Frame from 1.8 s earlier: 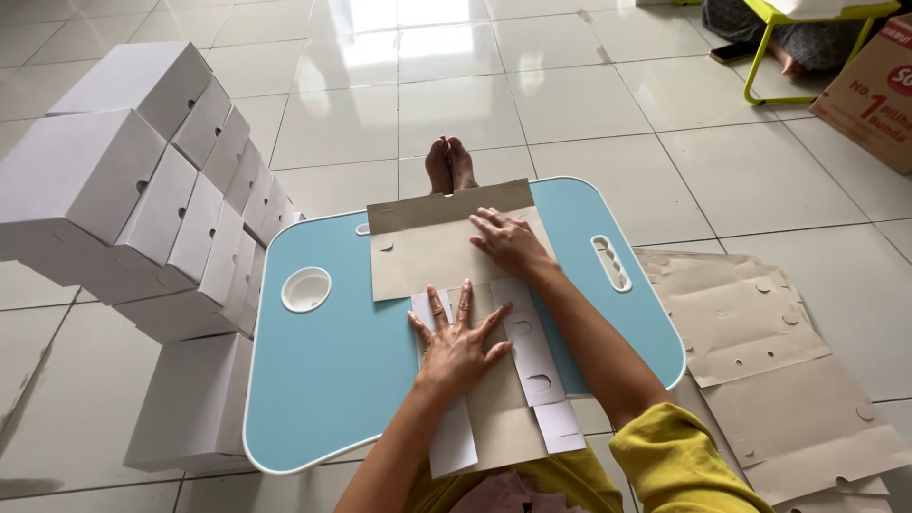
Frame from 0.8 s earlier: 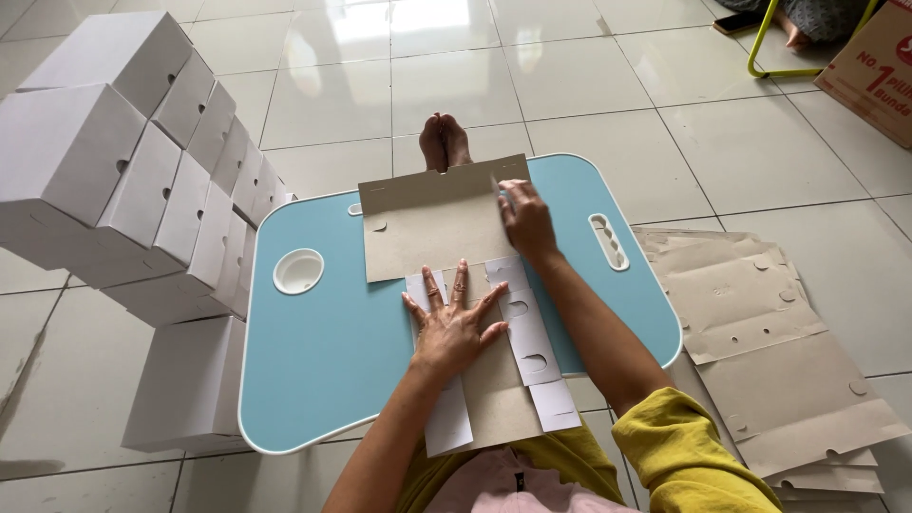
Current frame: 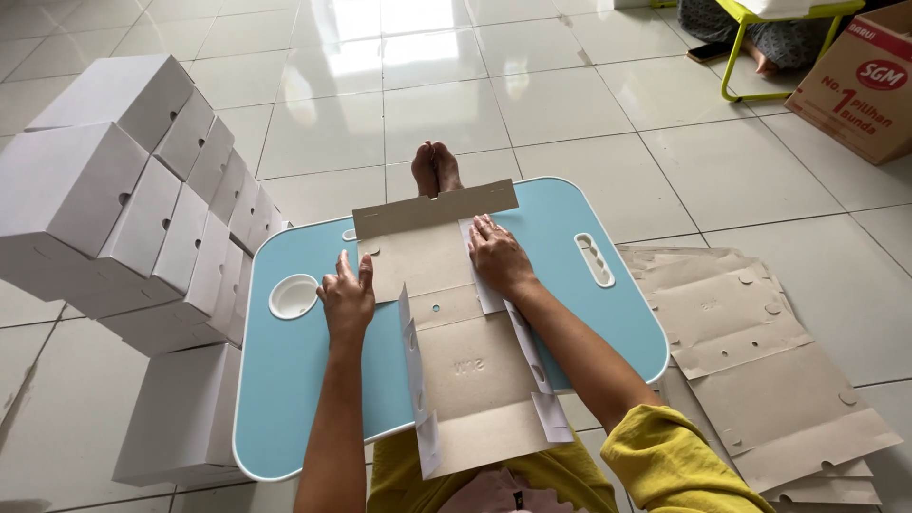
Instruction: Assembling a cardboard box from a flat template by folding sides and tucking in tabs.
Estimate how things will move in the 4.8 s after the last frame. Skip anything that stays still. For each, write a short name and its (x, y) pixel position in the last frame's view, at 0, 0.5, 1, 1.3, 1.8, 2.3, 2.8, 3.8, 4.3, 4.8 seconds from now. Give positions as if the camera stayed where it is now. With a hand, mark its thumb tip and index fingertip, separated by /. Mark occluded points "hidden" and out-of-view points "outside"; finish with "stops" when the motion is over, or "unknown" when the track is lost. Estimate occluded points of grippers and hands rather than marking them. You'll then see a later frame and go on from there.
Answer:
left hand: (369, 257)/(345, 253) (370, 246)/(361, 228) (417, 252)/(421, 255) (398, 253)/(407, 248) (415, 258)/(384, 237) (419, 256)/(402, 204) (431, 248)/(413, 223) (374, 271)/(347, 234) (442, 464)/(431, 445) (436, 450)/(439, 436)
right hand: (468, 243)/(471, 225) (469, 240)/(472, 223) (471, 243)/(470, 226) (480, 236)/(471, 231) (480, 229)/(505, 171) (465, 228)/(466, 192) (457, 232)/(466, 210) (498, 251)/(499, 208) (552, 433)/(555, 396) (555, 430)/(546, 400)

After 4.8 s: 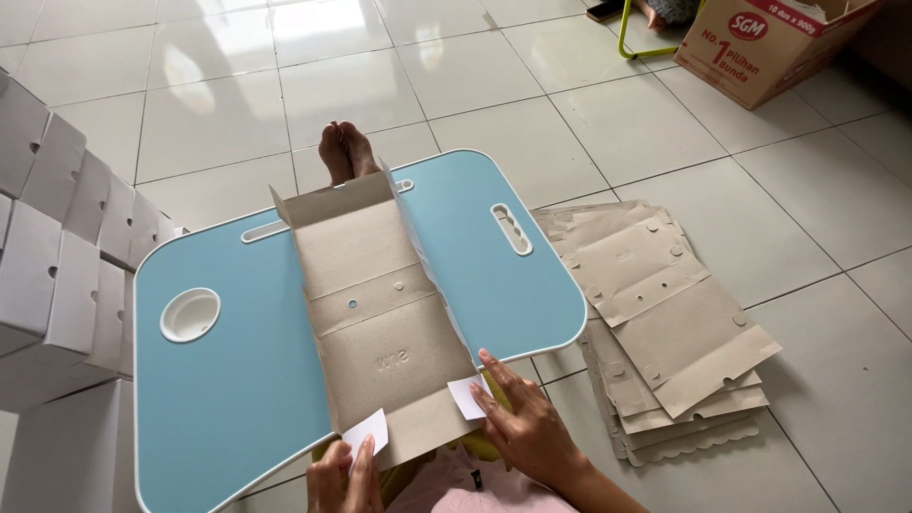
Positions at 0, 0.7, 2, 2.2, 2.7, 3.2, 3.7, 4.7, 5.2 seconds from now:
white and tan cardboard box template: (376, 308) (368, 306) (355, 309) (352, 303) (349, 301) (353, 298) (360, 287) (364, 284) (366, 295)
left hand: (371, 457)/(372, 442) (310, 422)/(308, 397) (435, 382)/(426, 352) (431, 376)/(422, 346) (433, 374)/(423, 347) (439, 374)/(429, 347) (440, 370)/(435, 337) (373, 365)/(380, 332) (321, 403)/(323, 372)
right hand: (486, 415)/(474, 386) (464, 367)/(464, 365) (455, 354)/(454, 317) (450, 348)/(450, 318) (447, 349)/(445, 324) (450, 348)/(448, 327) (450, 342)/(451, 327) stops

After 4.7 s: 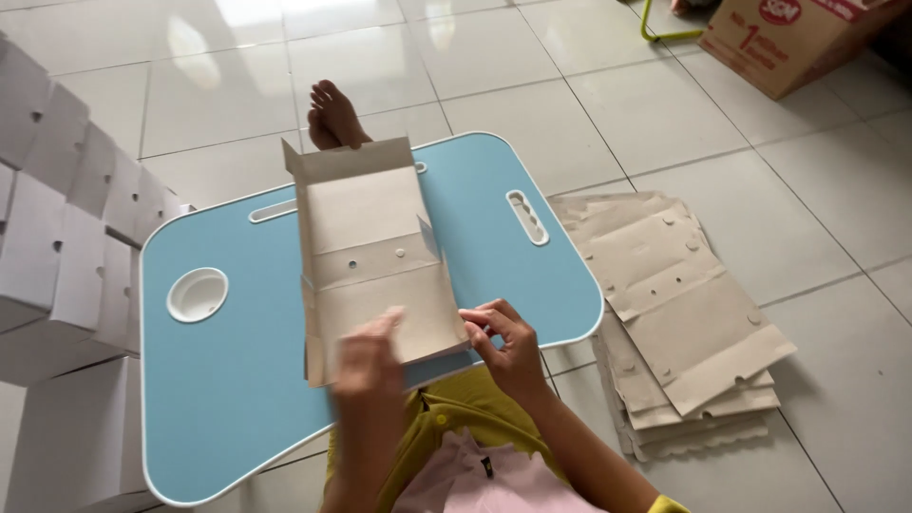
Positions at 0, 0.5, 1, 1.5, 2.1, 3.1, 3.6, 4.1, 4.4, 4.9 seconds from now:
white and tan cardboard box template: (378, 266) (378, 278) (389, 277) (388, 276) (384, 277) (357, 293) (373, 278) (370, 276) (369, 279) (374, 286)
left hand: (385, 348)/(393, 314) (333, 383)/(335, 353) (354, 396)/(340, 382) (385, 368)/(370, 354) (373, 381)/(354, 361) (357, 287)/(355, 272) (422, 234)/(419, 240) (422, 279)/(428, 268) (422, 281)/(427, 270) (434, 282)/(431, 273)
right hand: (465, 330)/(460, 317) (470, 329)/(464, 312) (376, 403)/(363, 374) (402, 374)/(393, 343) (379, 390)/(373, 371) (459, 277)/(460, 284) (446, 276)/(453, 296) (456, 271)/(444, 280) (457, 270)/(449, 282) (443, 276)/(445, 288)

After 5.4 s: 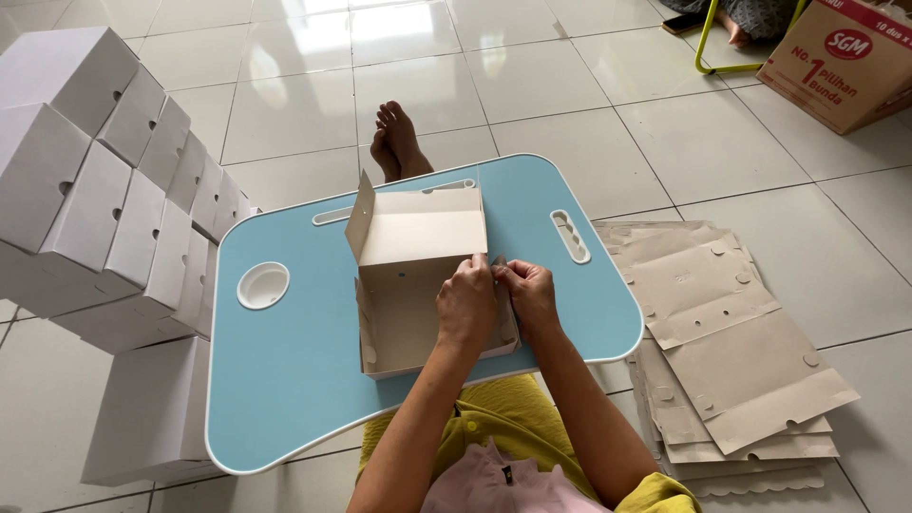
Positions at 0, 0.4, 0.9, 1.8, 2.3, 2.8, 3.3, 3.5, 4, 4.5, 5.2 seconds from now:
white and tan cardboard box template: (426, 278) (427, 279) (423, 273) (428, 278) (435, 278) (440, 280) (450, 278) (452, 275) (449, 278) (442, 275) (439, 277)
left hand: (483, 278)/(481, 272) (484, 281)/(484, 271) (491, 287)/(491, 278) (377, 332)/(350, 284) (389, 346)/(353, 290) (396, 338)/(355, 303) (393, 329)/(367, 299) (398, 325)/(378, 298) (401, 317)/(380, 299) (397, 318)/(375, 298) (379, 312)/(370, 291)
right hand: (491, 267)/(494, 281) (495, 265)/(493, 281) (487, 262)/(488, 271) (482, 255)/(481, 242) (373, 306)/(373, 309) (399, 325)/(404, 324) (418, 323)/(403, 308) (424, 322)/(407, 304) (420, 324)/(402, 303) (406, 327)/(393, 308) (391, 327)/(383, 318)

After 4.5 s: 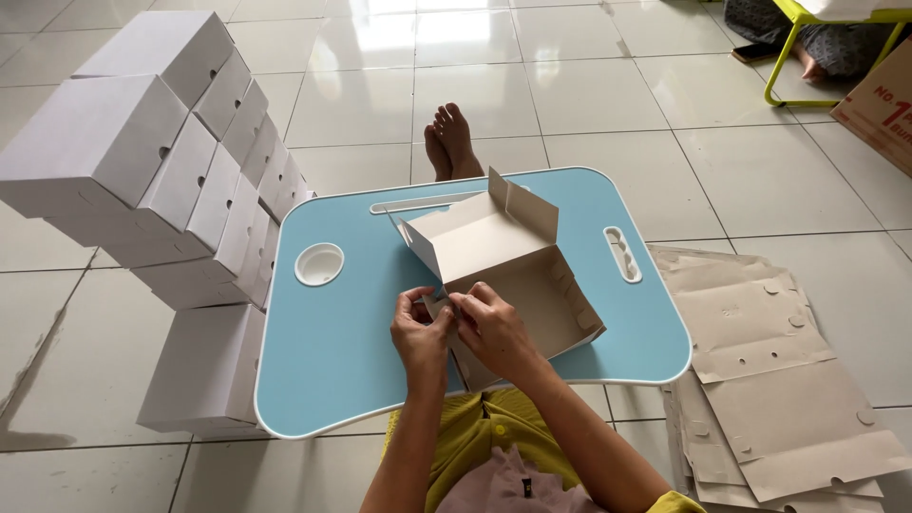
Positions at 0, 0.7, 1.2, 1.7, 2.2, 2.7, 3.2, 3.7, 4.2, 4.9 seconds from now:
white and tan cardboard box template: (499, 274) (494, 276) (485, 272) (483, 269) (466, 279) (469, 299) (459, 317) (459, 306) stops
left hand: (451, 309)/(433, 287) (434, 301)/(427, 281) (394, 251)/(380, 250) (428, 242)/(419, 239) (406, 252)/(401, 261) (408, 335)/(402, 328) (512, 338)/(514, 333) (529, 323)/(534, 316) stops
right hand: (459, 319)/(449, 299) (445, 317)/(438, 308) (579, 203)/(568, 203) (533, 220)/(527, 219) (520, 275)/(549, 217) (524, 319)/(560, 257) (533, 349)/(549, 298) (549, 328)/(550, 311) stops

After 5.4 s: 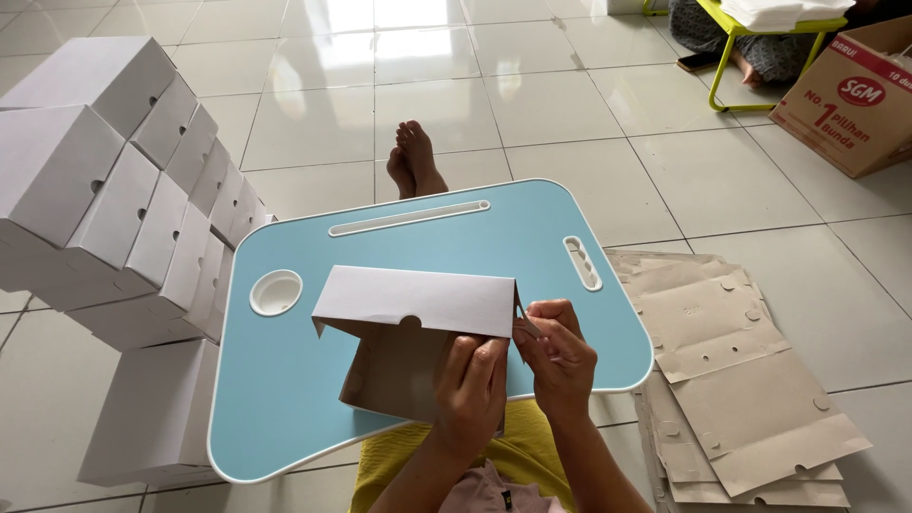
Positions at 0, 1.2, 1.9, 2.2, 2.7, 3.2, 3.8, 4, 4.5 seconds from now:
white and tan cardboard box template: (419, 335) (420, 332) (459, 324) (455, 319) (479, 313) (448, 305) (450, 301) (455, 298) (455, 290)
left hand: (505, 343)/(506, 336) (509, 350)/(511, 324) (403, 352)/(333, 291) (409, 332)/(360, 289) (431, 338)/(389, 300) (409, 352)/(402, 331) (399, 335)/(392, 331) (408, 337)/(401, 330) (412, 336)/(399, 332)
right hand: (515, 335)/(514, 330) (504, 352)/(519, 324) (534, 294)/(539, 258) (545, 278)/(550, 252) (417, 363)/(425, 328) (443, 322)/(449, 333) (427, 326)/(428, 340) (417, 326)/(425, 348) (423, 348)/(415, 332)

